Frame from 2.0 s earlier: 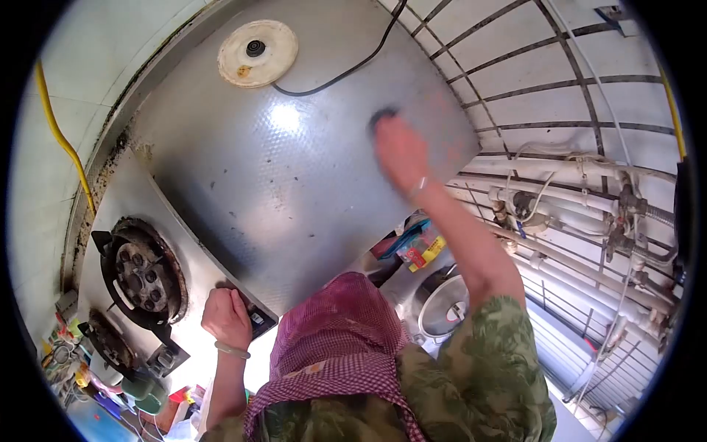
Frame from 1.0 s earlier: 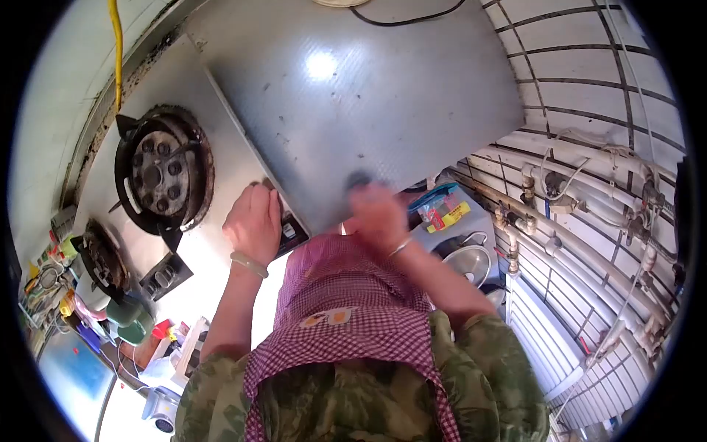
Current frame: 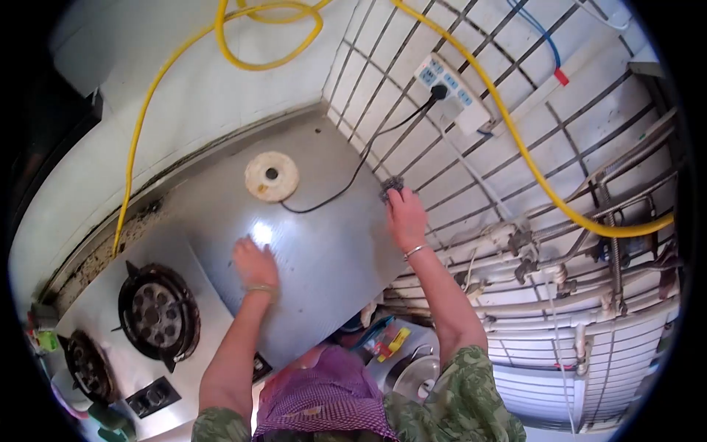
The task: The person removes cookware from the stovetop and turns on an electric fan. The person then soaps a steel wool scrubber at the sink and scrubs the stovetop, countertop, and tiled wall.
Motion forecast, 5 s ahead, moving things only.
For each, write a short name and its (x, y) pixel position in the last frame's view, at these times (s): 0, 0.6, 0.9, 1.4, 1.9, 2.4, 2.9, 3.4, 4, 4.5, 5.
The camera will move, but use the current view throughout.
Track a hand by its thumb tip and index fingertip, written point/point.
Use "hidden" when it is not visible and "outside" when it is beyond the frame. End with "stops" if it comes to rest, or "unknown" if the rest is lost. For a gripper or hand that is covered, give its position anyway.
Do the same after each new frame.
gray steel wool scrubber: (392, 189) (403, 166) (399, 180) (339, 221) (339, 221) (339, 221) (339, 221) (320, 140) (332, 91) (336, 76) (350, 49)
left hand: (264, 248)/(247, 237) (245, 228)/(224, 216) (245, 226)/(223, 214) (246, 228)/(224, 218) (247, 227)/(226, 216) (247, 226)/(227, 214) (341, 230)/(324, 202) (330, 132)/(319, 131) (338, 85)/(331, 86) (339, 71)/(335, 72) (352, 44)/(348, 41)
right hand: (390, 205)/(391, 194) (403, 177)/(399, 169) (393, 187)/(392, 180) (380, 237)/(386, 223) (385, 226)/(390, 210) stops

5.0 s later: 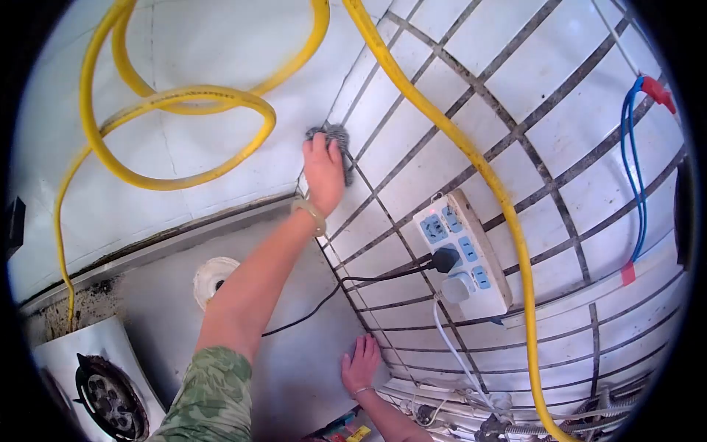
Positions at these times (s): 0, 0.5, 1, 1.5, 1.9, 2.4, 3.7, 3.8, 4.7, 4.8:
gray steel wool scrubber: (333, 141) (335, 166) (359, 179) (367, 190) (382, 204) (407, 180) (345, 221) (388, 208) (356, 175) (328, 174)
left hand: (334, 137)/(329, 131) (336, 168)/(331, 162) (366, 190)/(362, 176) (377, 195)/(373, 184) (384, 225)/(387, 208) (412, 196)/(414, 179) (347, 228)/(342, 219) (386, 221)/(384, 209) (353, 184)/(346, 176) (332, 180)/(327, 177)

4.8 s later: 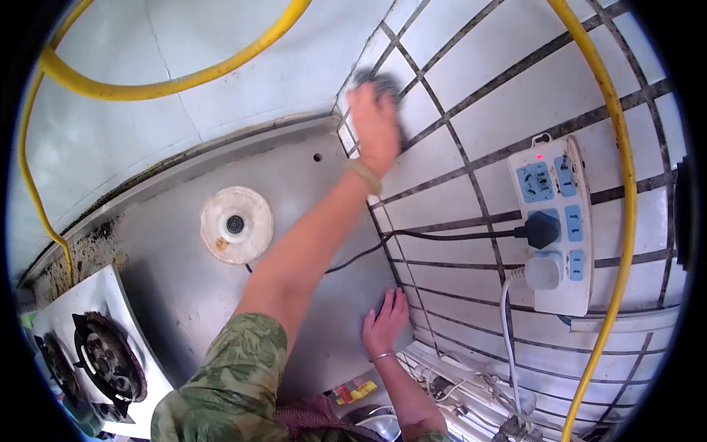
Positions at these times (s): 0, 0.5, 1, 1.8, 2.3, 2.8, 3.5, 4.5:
gray steel wool scrubber: (379, 90) (340, 102) outside (491, 161) (480, 191) (438, 199) (389, 133) (408, 277)
left hand: (385, 97)/(378, 92) (339, 101)/(335, 105) (424, 4)/outside (473, 193)/(488, 173) (462, 219)/(478, 199) (429, 222)/(438, 205) (393, 137)/(388, 126) (402, 278)/(398, 268)

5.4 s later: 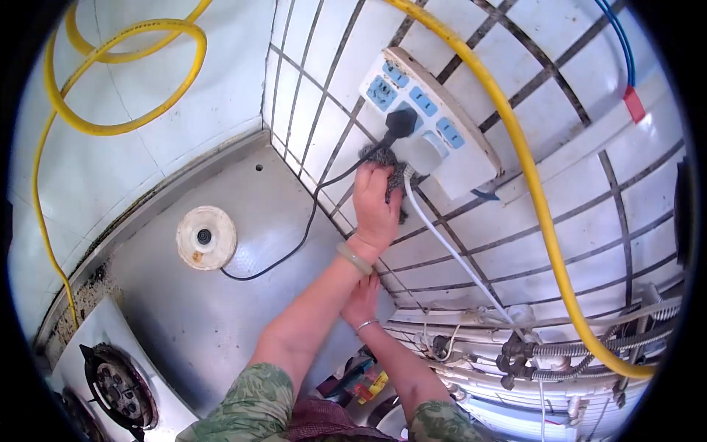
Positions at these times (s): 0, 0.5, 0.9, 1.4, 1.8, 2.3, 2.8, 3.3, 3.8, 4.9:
gray steel wool scrubber: (386, 169) (375, 190) (346, 225) (350, 231) (324, 328) (329, 339) (364, 273) (428, 197) (422, 199) (361, 238)
left hand: (393, 187)/(390, 171) (379, 197)/(374, 184) (341, 219)/(335, 217) (350, 226)/(343, 219) (325, 320)/(316, 313) (333, 336)/(319, 324) (371, 281)/(359, 265) (431, 214)/(423, 196) (424, 214)/(417, 204) (362, 238)/(354, 236)
right hand: (339, 285)/(356, 262) (341, 287)/(354, 266) (343, 288)/(356, 267) (337, 285)/(351, 262) (369, 318)/(360, 303) (353, 346)/(358, 333) (346, 332)/(353, 311) (334, 330)/(343, 312) (333, 330)/(342, 314) (327, 331)/(342, 310)

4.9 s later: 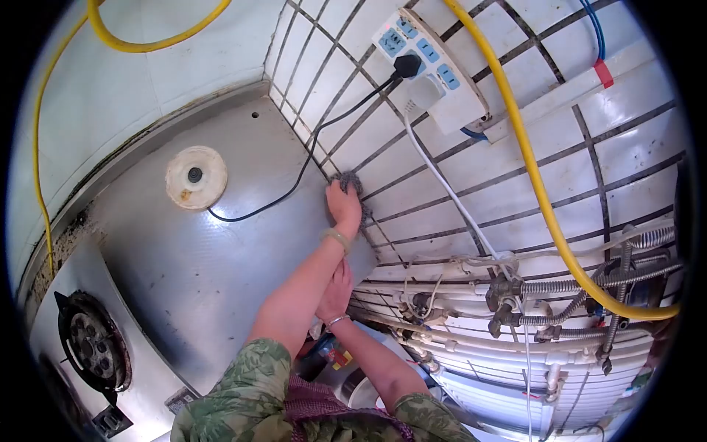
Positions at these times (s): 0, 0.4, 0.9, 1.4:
gray steel wool scrubber: (350, 187) (353, 195) (345, 186) (317, 150)
left hand: (351, 186)/(343, 184) (353, 192)/(342, 186) (342, 183)/(335, 180) (318, 155)/(314, 154)

